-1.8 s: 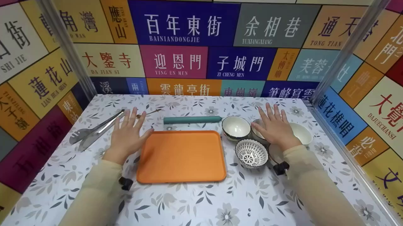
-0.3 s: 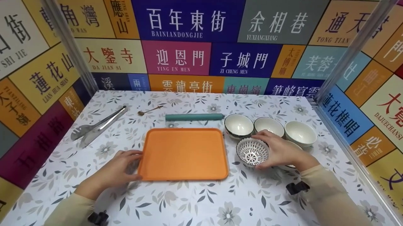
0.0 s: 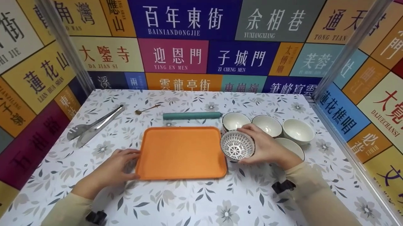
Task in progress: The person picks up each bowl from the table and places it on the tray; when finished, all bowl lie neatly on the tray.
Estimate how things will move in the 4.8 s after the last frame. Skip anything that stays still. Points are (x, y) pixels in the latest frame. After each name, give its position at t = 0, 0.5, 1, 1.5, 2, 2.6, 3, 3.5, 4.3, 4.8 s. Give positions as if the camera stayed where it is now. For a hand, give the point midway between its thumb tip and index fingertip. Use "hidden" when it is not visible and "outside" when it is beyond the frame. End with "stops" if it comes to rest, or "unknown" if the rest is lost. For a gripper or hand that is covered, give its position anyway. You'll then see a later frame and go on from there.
black-and-white patterned bowl: (237, 146) (189, 138) (168, 134) (148, 132) stops
right hand: (242, 143) (196, 135) (174, 130) (155, 129) (158, 128) (185, 134) (207, 135) (236, 138) (270, 143) (285, 148)

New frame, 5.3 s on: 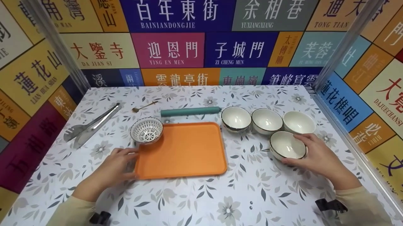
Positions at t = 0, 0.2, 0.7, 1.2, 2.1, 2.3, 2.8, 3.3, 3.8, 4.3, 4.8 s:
cream bowl with brown rim: (288, 146) (287, 146) (285, 146) (266, 145) (184, 153) (171, 154) (156, 156) stops
right hand: (292, 144) (292, 142) (289, 142) (270, 142) (189, 149) (177, 150) (163, 152) (163, 153) (165, 152) (198, 136) (233, 118)

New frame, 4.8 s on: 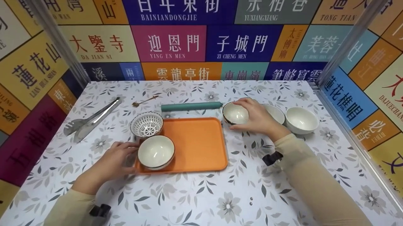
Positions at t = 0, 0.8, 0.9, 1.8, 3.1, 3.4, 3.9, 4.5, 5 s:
cream bowl with dark speckled rim: (237, 115) (237, 115) (237, 115) (206, 120) (183, 128) stops
cream bowl with thin dark rim: (271, 116) (271, 116) (271, 116) (271, 116) (271, 116) (271, 116) (268, 116) (267, 117) (256, 116)
right hand: (235, 113) (242, 112) (242, 112) (211, 117) (216, 117) (243, 112) (270, 109) (271, 113) (259, 113)

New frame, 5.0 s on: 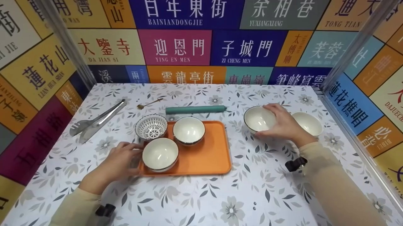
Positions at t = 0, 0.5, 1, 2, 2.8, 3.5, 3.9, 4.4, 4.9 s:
cream bowl with thin dark rim: (260, 121) (231, 123) (220, 125) stops
plain cream bowl: (307, 125) (307, 125) (307, 125) (307, 125) (307, 125) (306, 126) (305, 126) (289, 128) (263, 137)
right hand: (263, 117) (235, 120) (223, 121) (231, 117) (286, 112) (309, 119) (308, 120) (292, 122) (268, 132)

